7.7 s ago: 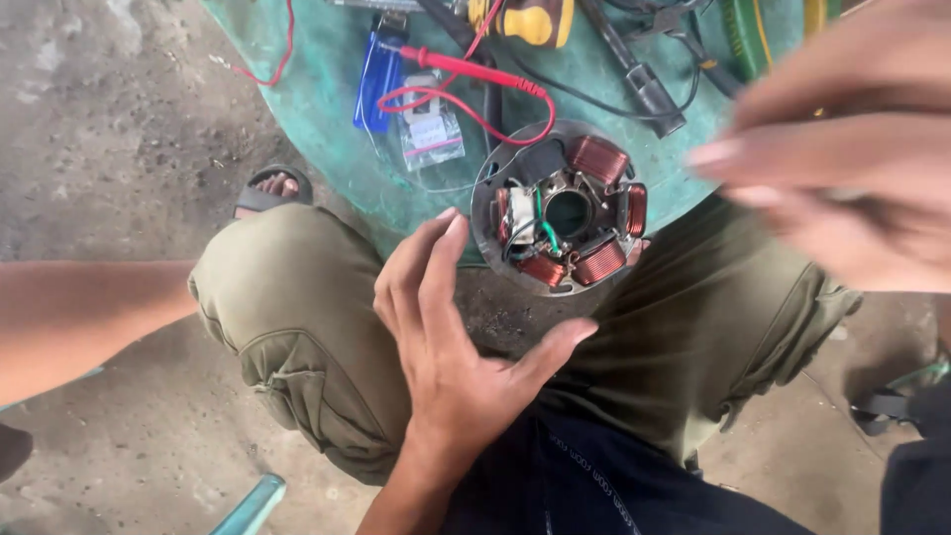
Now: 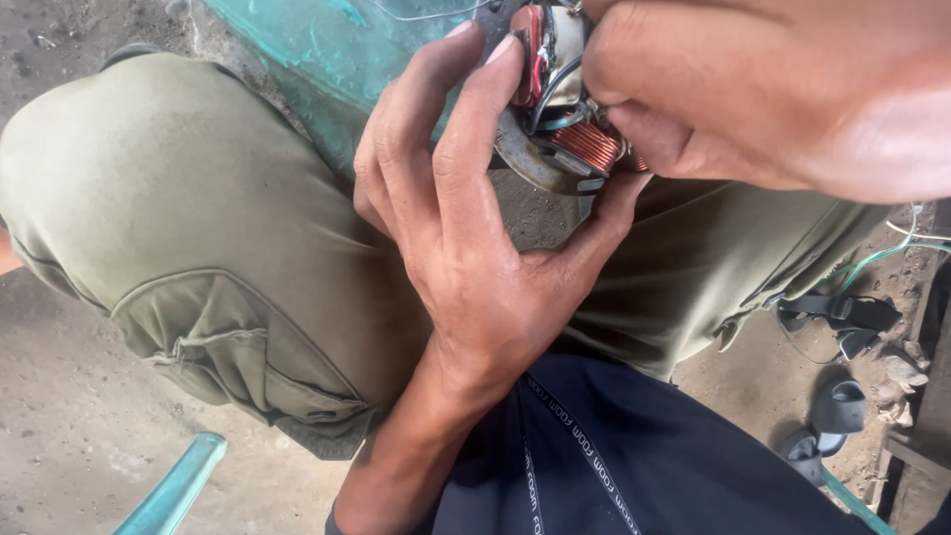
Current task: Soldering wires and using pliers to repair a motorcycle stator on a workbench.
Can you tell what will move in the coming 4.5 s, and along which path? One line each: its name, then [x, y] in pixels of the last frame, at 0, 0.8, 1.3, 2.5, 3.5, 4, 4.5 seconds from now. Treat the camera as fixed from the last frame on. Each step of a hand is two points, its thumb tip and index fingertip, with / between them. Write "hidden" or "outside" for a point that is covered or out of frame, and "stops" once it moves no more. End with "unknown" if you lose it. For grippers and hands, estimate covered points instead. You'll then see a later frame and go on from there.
motorcycle stator with copper coils: [582, 92] [580, 103] [585, 103] [612, 89] [762, 26] [755, 35] [717, 37]
left hand: [615, 133]/[505, 64] [605, 135]/[500, 69] [610, 139]/[503, 71] [610, 161]/[587, 105] [708, 89]/[704, 112] [738, 62]/[734, 59] [686, 70]/[699, 92]
right hand: [857, 124]/[882, 125] [665, 161]/[700, 115] [643, 133]/[686, 134] [647, 93]/[616, 123] outside unknown

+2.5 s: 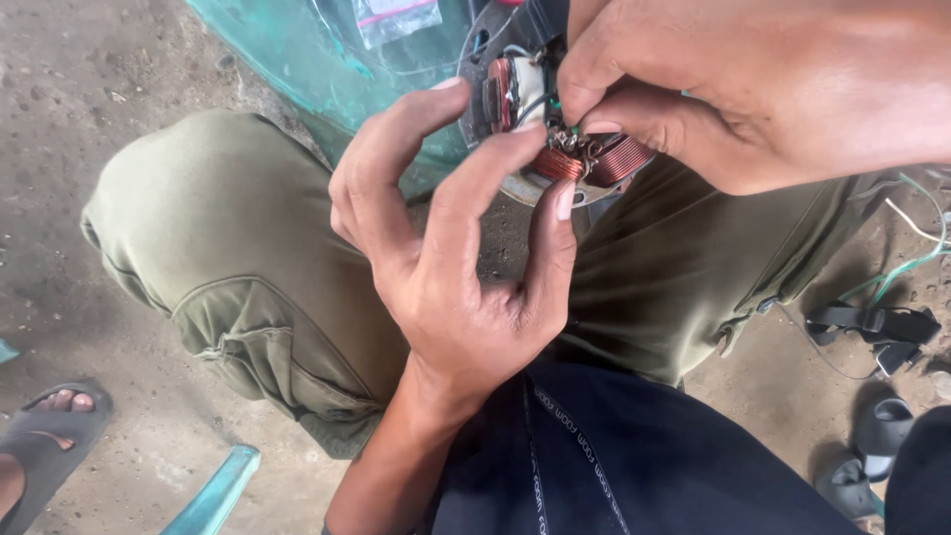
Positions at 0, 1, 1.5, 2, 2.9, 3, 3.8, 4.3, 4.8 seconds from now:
cutting pliers with grey and green handles: hidden hidden hidden outside [734, 139] [732, 140] [730, 144] [728, 148] [720, 156]
motorcycle stator with copper coils: [562, 116] [647, 66] [650, 72] [627, 74] [638, 48] [639, 46] [653, 46] stops
left hand: [554, 173]/[534, 130] [616, 114]/[606, 132] [641, 92]/[634, 91] [610, 99]/[613, 116] [585, 123]/[615, 77] [585, 124]/[610, 83] [591, 112]/[618, 96] [588, 115]/[618, 96] [589, 120]/[615, 100]
right hand: [599, 117]/[578, 142] outside unknown

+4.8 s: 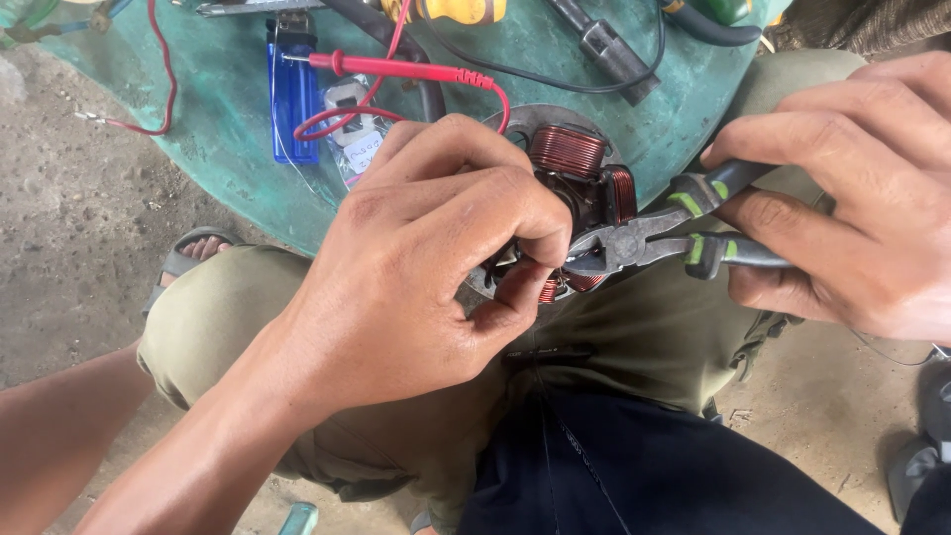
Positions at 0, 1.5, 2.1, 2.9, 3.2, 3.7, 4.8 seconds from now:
motorcycle stator with copper coils: [562, 199] [565, 197] [571, 196] [572, 196] [576, 195] stops
left hand: [526, 252]/[532, 258] [556, 209]/[549, 240] [557, 200]/[559, 243] [556, 205]/[559, 238] [554, 206]/[557, 240] [557, 203]/[559, 240] [568, 222]/[565, 246]
right hand: [711, 255]/[737, 206] [706, 263]/[718, 183] [730, 315]/[720, 217] [693, 247]/[761, 184] [685, 255]/[759, 204] [682, 257]/[756, 210] [675, 259]/[740, 221]

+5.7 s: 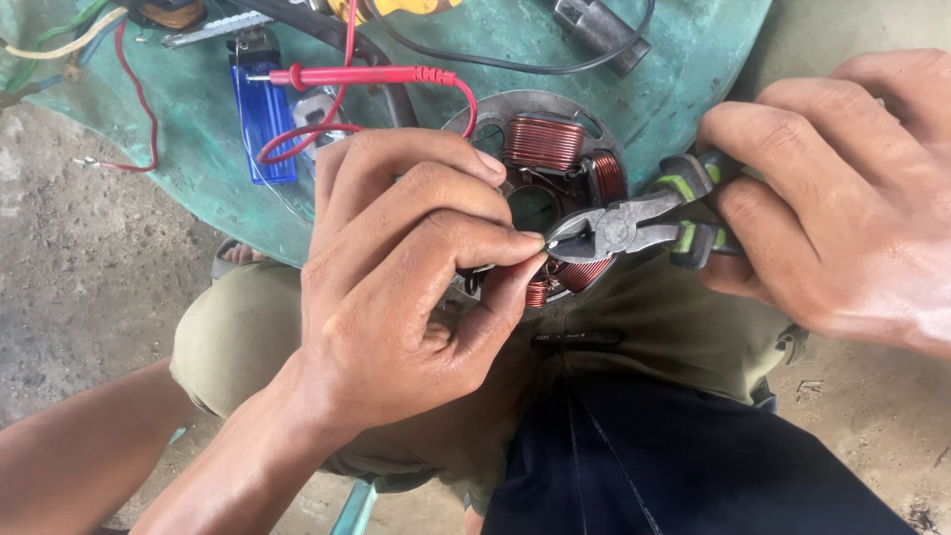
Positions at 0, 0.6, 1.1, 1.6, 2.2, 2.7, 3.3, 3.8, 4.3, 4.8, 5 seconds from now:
cutting pliers with grey and green handles: [658, 218] [666, 217] [668, 208] [667, 214] [677, 214] [720, 192] [672, 202] stops
right hand: [673, 246]/[763, 189] [682, 252]/[773, 180] [699, 216]/[745, 150] [716, 238]/[735, 182] [702, 223]/[771, 177] [741, 201]/[817, 152] [695, 211]/[773, 147] [691, 228]/[769, 171] [701, 208]/[762, 175] [703, 215]/[769, 177] [711, 207]/[768, 176]

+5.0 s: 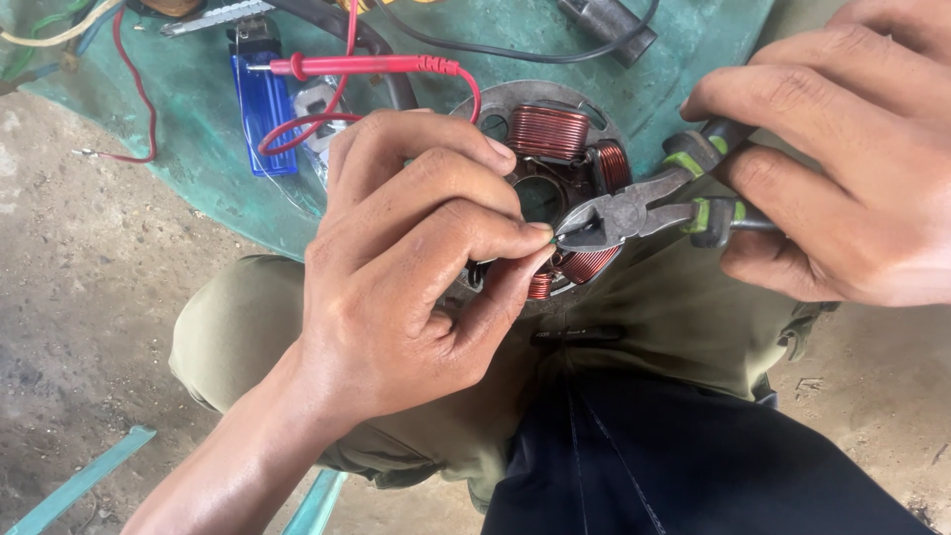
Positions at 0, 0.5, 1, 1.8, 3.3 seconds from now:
cutting pliers with grey and green handles: [670, 201] [676, 205] [672, 203] [636, 223] [674, 196]
left hand: [542, 217]/[523, 252] [540, 218]/[527, 251] [539, 216]/[528, 254] [546, 218]/[541, 231] [544, 216]/[543, 232]
right hand: [715, 200]/[772, 168] [717, 197]/[767, 168] [712, 216]/[765, 166] [678, 241]/[740, 208] [745, 180]/[771, 181]

